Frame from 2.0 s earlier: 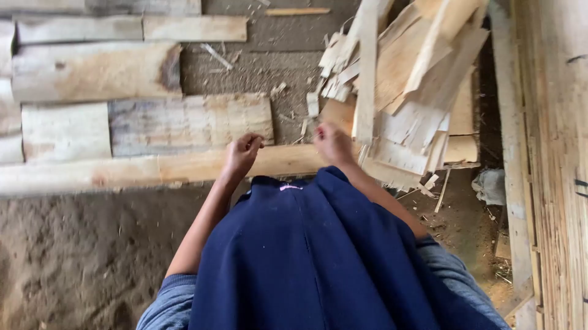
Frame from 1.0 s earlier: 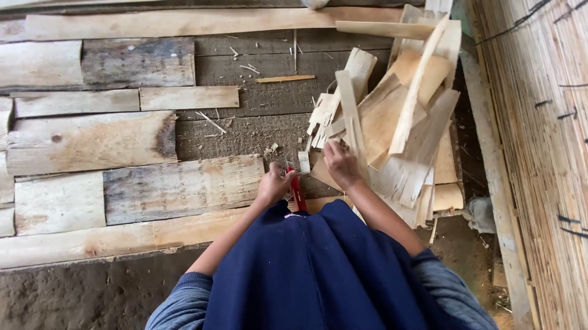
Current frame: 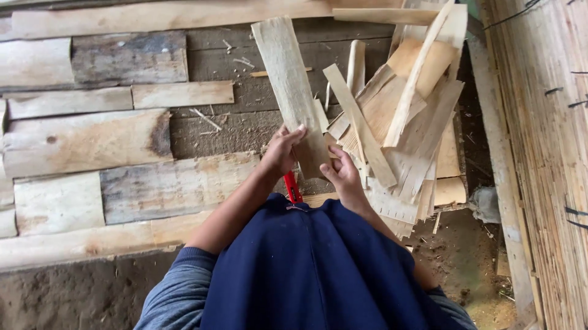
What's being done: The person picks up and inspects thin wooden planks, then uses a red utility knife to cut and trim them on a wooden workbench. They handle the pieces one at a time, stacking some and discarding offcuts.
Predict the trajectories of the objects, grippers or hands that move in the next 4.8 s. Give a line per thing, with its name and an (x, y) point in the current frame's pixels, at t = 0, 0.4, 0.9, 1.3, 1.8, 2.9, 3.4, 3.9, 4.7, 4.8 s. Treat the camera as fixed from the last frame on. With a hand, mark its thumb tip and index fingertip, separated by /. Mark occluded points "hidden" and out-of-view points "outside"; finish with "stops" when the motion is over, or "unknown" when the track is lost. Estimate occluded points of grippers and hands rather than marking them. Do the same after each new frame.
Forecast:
pale curved veneer plank: (290, 96) (293, 106) (258, 138) (245, 141) stops
narrow flat wood strip: (359, 126) (359, 126) (355, 121) (322, 105) (295, 141) stops
short wide veneer sheet with split edge: (381, 115) (381, 115) (381, 115) (381, 115) (376, 110) (372, 116) (364, 107) (321, 124) (310, 122) (308, 128)
left hand: (303, 128)/(301, 120) (316, 141)/(314, 139) (270, 147)/(255, 136) (255, 152)/(233, 135) (265, 149)/(255, 136) (300, 160)/(300, 149) (301, 161)/(299, 150) (299, 148)/(301, 154) (292, 146)/(295, 144) (287, 142)/(291, 141)
right hand: (323, 165)/(329, 148) (319, 156)/(321, 146) (346, 155)/(356, 134) (329, 156)/(333, 131) (368, 148)/(389, 133) (382, 138)/(402, 133) (371, 136)/(374, 131) (336, 150)/(338, 145) (348, 144)/(345, 133) (345, 148)/(340, 133)

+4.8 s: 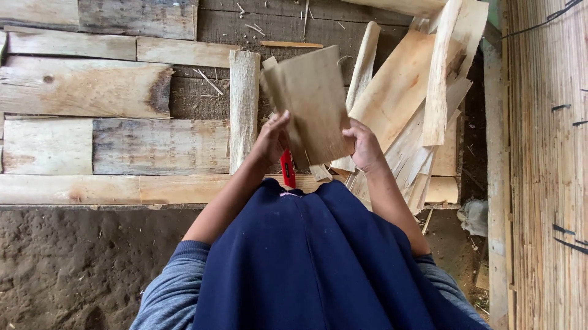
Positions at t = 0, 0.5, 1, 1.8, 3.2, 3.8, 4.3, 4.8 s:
short wide veneer sheet with split edge: (311, 105) (302, 119) (300, 109) (306, 107) (287, 102) (308, 143) (313, 146) (288, 123)
left hand: (287, 116)/(291, 116) (270, 104)/(276, 107) (292, 125)/(289, 118) (294, 121)/(303, 108) (278, 121)/(276, 116) (264, 122)/(270, 122) (273, 125)/(276, 128) (246, 114)/(249, 112)
right hand: (344, 130)/(342, 116) (338, 135)/(334, 122) (333, 131)/(331, 120) (358, 111)/(338, 109) (325, 135)/(328, 126) (353, 125)/(357, 122) (368, 116)/(362, 119) (354, 116)/(346, 122)

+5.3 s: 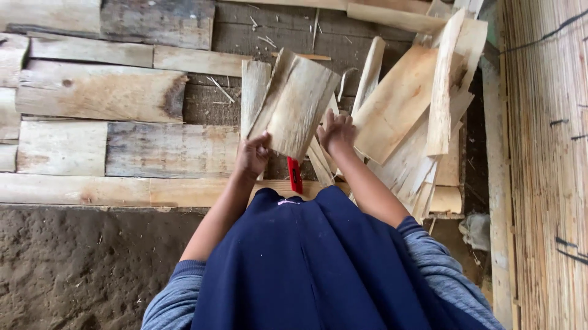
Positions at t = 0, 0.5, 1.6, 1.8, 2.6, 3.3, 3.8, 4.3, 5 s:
short wide veneer sheet with split edge: (294, 105) (281, 106) (311, 112) (309, 112) (285, 118) (265, 121) (267, 116) (276, 109) (250, 108)
small pale square offcut: (332, 100) (334, 97) (315, 113) (312, 114) hidden hidden hidden hidden hidden
broad tan veneer sheet: (397, 103) (397, 103) (401, 105) (400, 106) (330, 114) (304, 119) (304, 116) (305, 109) (278, 107)
short curled pale veneer strip: (368, 78) (368, 78) (368, 78) (368, 78) (371, 112) (366, 101) (365, 110) (318, 100) (293, 96)
left hand: (270, 131)/(263, 133) (271, 141)/(261, 131) (288, 146)/(279, 130) (286, 148)/(277, 132) (293, 157)/(284, 135) (275, 165)/(264, 147) (275, 163)/(263, 144) (283, 155)/(271, 134) (264, 151)/(250, 131)
right hand: (318, 128)/(331, 112) (338, 105)/(346, 94) (395, 143)/(398, 140) (403, 133)/(407, 126) (357, 147)/(358, 148) (340, 150)/(365, 131) (355, 142)/(357, 139) (332, 138)/(340, 135) (328, 159)/(331, 128)

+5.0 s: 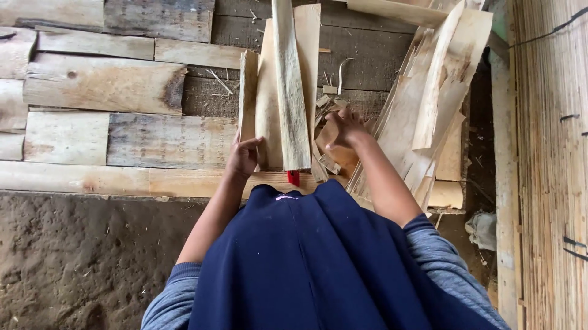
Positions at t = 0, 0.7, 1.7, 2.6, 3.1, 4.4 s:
short wide veneer sheet with split edge: (248, 99) (248, 103) (231, 74) (248, 69) (244, 78) (262, 76)
broad tan veneer sheet: (274, 96) (269, 104) (287, 46) (308, 54) (301, 58) (316, 62)
short curled pale veneer strip: (290, 87) (287, 89) (268, 57) (288, 59) (282, 63) (297, 68)
brown square veneer piece: (338, 142) (359, 64) (259, 103) (276, 104) (273, 112) (286, 110)
handful of wood chips: (323, 103) (323, 103) (323, 103) (325, 139) (336, 126) (281, 119)
left hand: (262, 142)/(248, 122) (262, 149)/(248, 133) (246, 139)/(234, 116) (258, 138)/(247, 115) (259, 147)/(246, 122) (269, 147)/(257, 128)
right hand: (326, 150)/(329, 120) (374, 78)/(378, 74) (327, 101)/(340, 87) (324, 153)/(317, 144) (341, 122)/(343, 116) (339, 134)/(335, 132)

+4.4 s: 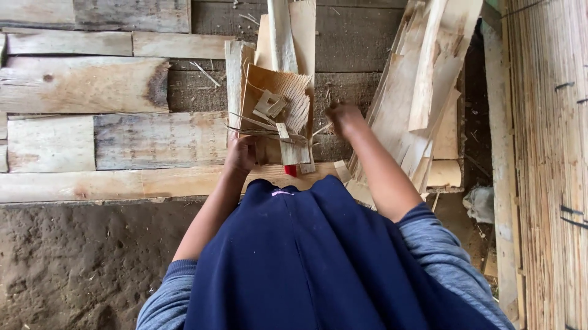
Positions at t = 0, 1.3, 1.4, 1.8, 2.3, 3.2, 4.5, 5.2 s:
short wide veneer sheet with split edge: (248, 64) (272, 147) (276, 146) (294, 151) (329, 166) (318, 199) hidden hidden
broad tan veneer sheet: (303, 46) (315, 46) (318, 46) (334, 46) (395, 60) (392, 107) (495, 210) hidden
short curled pale veneer strip: (284, 53) (295, 50) (298, 50) (315, 50) (377, 69) (374, 114) (523, 217) (501, 227)
brown square veneer piece: (276, 99) (287, 97) (289, 98) (302, 101) (346, 109) (341, 145) hidden hidden
handful of wood chips: (271, 110) (291, 110) (295, 110) (312, 113) (361, 136) (352, 181) (483, 246) hidden
left hand: (261, 139)/(247, 119) (270, 138)/(261, 121) (272, 139)/(262, 121) (288, 140)/(277, 121) (326, 154)/(320, 128) (312, 184)/(309, 165) (456, 241)/(455, 208) (433, 188)/(444, 180)
right hand: (332, 120)/(328, 118) (339, 174)/(340, 174) (333, 174)/(331, 167) (363, 123)/(363, 117) (371, 138)/(386, 117) (370, 187)/(387, 170) (472, 248)/(476, 229) (457, 186)/(460, 177)

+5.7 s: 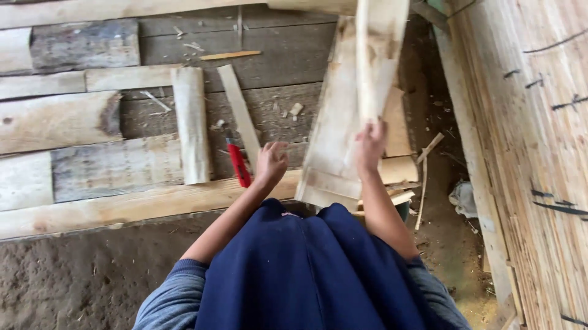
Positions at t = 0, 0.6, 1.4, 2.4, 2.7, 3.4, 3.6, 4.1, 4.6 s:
pale curved veneer plank: (191, 125) (191, 125) (190, 117) (279, 96) stops
narrow flat wood strip: (240, 115) (240, 115) (240, 114) (302, 113) (304, 109) stops
red utility knife: (238, 163) (238, 163) (238, 163) (241, 176) (247, 170) (252, 150) stops
long curled veneer strip: (367, 60) (360, 65) (361, 69) (361, 69) (361, 69) (361, 69) (361, 69) (351, 76) (310, 68)
stack of long veneer sheets: (345, 110) (345, 110) (345, 110) (345, 110) (345, 110) (353, 107) (351, 101) (380, 104) (399, 109)
left hand: (285, 156)/(287, 146) (227, 140)/(223, 127) (185, 133)/(159, 103) (235, 149)/(221, 130) (251, 144)/(242, 122) (318, 152)/(322, 143) (316, 145)/(320, 135) (350, 108)/(342, 101) (316, 114)/(316, 115)
right hand: (367, 123)/(367, 118) (342, 141)/(351, 128) (252, 153)/(253, 147) (312, 139)/(308, 127) (356, 133)/(366, 114) (354, 145)/(365, 138) (354, 142)/(369, 128) (370, 143)/(389, 125) (394, 156)/(414, 142)

